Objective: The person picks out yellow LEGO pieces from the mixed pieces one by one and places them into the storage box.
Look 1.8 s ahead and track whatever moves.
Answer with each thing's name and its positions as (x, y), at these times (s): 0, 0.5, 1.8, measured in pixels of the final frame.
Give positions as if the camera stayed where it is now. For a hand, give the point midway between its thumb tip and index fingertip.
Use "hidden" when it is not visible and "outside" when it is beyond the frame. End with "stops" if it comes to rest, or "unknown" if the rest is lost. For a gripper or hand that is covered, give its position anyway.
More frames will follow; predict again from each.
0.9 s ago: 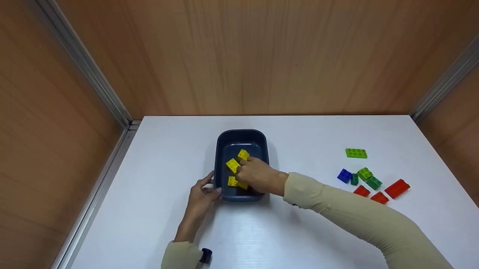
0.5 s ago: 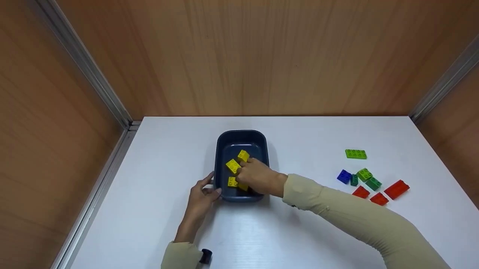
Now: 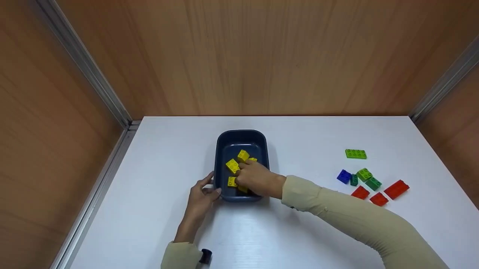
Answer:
right hand: (237, 184) (237, 184) (242, 170)

